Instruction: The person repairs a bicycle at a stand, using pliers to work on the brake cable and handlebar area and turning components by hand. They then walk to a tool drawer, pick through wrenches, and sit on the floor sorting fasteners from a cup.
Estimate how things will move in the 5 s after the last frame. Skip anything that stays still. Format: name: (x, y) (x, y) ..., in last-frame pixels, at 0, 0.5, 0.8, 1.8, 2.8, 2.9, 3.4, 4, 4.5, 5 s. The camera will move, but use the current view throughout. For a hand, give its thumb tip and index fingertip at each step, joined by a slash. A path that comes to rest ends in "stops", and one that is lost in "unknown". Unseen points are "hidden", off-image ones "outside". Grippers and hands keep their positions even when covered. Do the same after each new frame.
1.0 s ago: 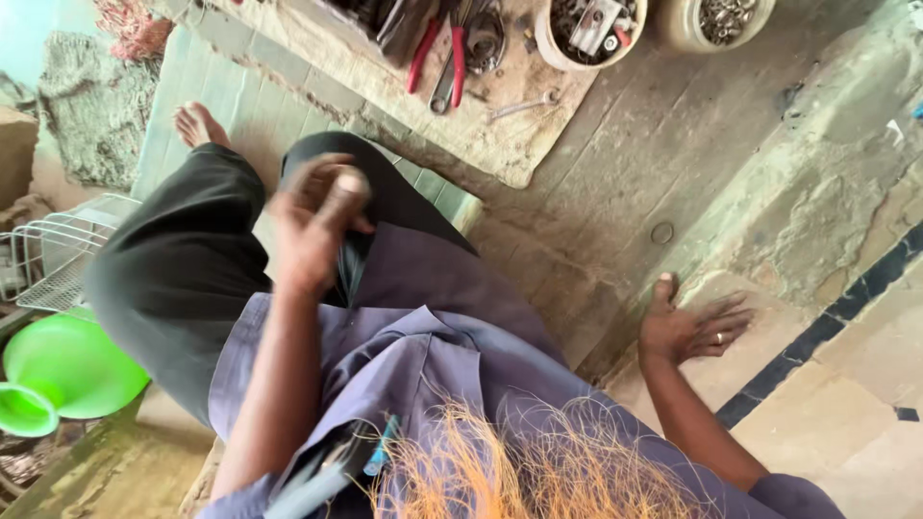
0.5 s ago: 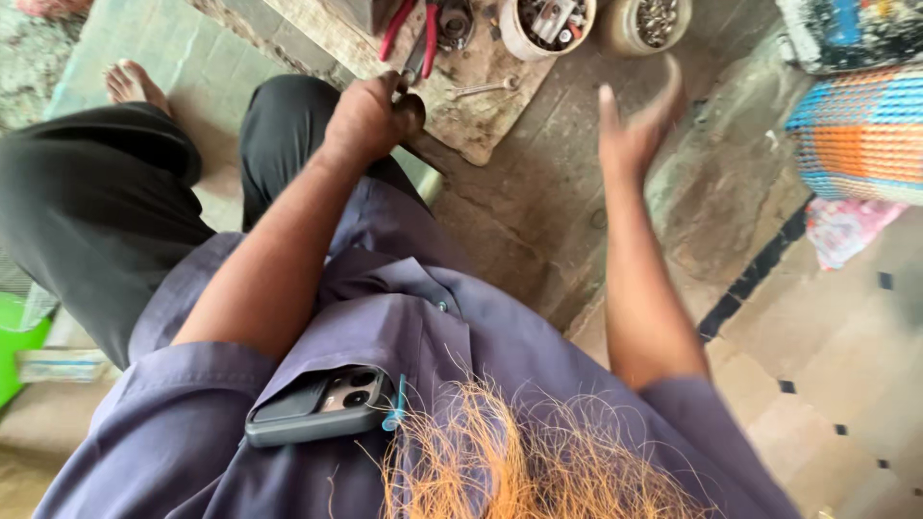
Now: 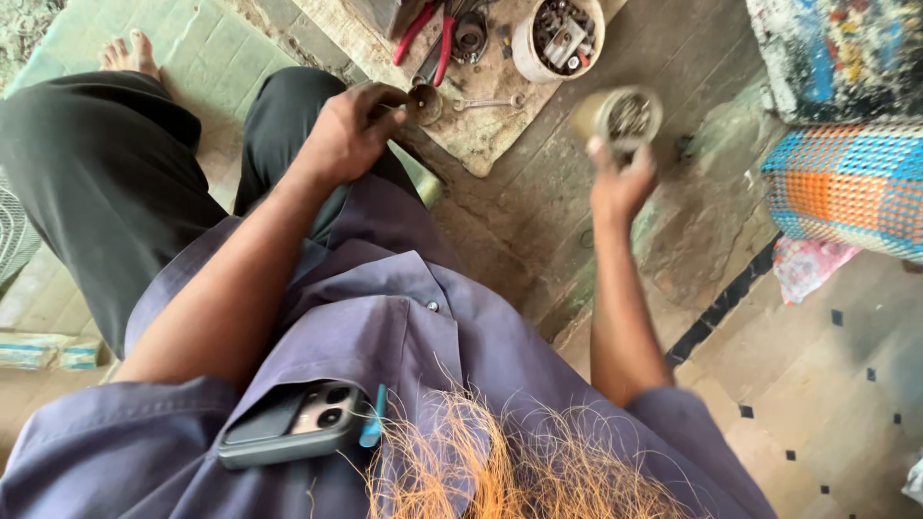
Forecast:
beige plastic cup of fasteners: (620, 118) (445, 181) (390, 181) (398, 179) (407, 179) (408, 180) (413, 195) (397, 175) stops
left hand: (400, 115)/(401, 99) (377, 103)/(424, 118) (380, 117)/(442, 138) (380, 121)/(436, 136) (379, 119)/(431, 135) (379, 120)/(431, 135) (383, 119)/(432, 133) (369, 115)/(425, 126) (366, 111)/(417, 120) (374, 110)/(424, 124)
right hand: (593, 140)/(614, 146) (452, 222)/(476, 201) (409, 226)/(427, 187) (409, 244)/(431, 191) (410, 250)/(431, 186) (412, 252)/(438, 191) (403, 229)/(459, 136) (376, 216)/(448, 112) (389, 211)/(439, 123) (389, 214)/(436, 122)

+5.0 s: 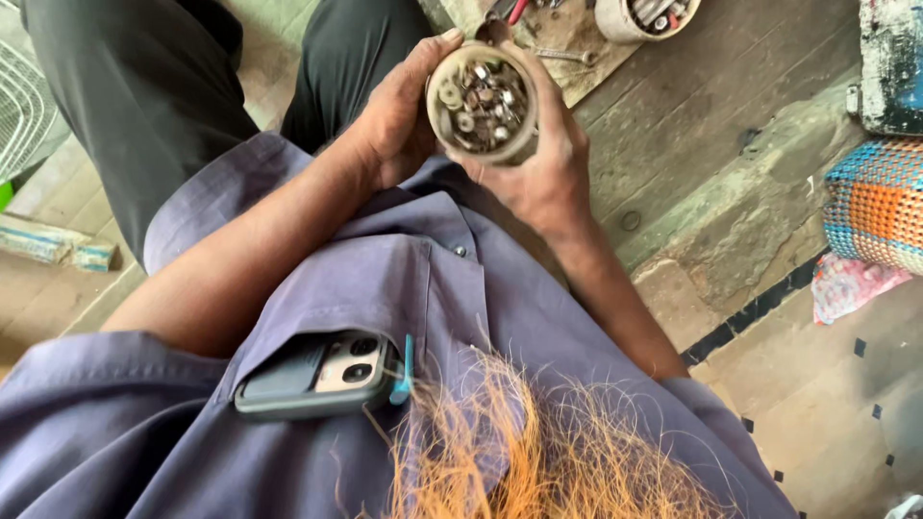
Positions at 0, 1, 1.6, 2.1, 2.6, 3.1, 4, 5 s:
beige plastic cup of fasteners: (482, 102) (468, 109) (471, 109) (476, 100) (472, 99) (471, 98) (645, 95) (752, 74)
small rusty metal dome cap: (495, 32) (495, 32) (495, 32) (495, 32) (495, 32) (495, 32) (495, 32) (441, 102)
left hand: (446, 37)/(496, 64) (439, 49)/(477, 80) (443, 49)/(477, 77) (441, 40)/(482, 71) (438, 42)/(477, 68) (437, 41)/(478, 68) (464, 66)/(466, 55) (424, 79)/(424, 62)
right hand: (447, 155)/(524, 54) (481, 121)/(484, 93) (481, 119)/(473, 84) (545, 89)/(554, 59) (623, 73)/(607, 75) (607, 81)/(595, 81) (603, 117)/(678, 64) (471, 76)/(479, 72)

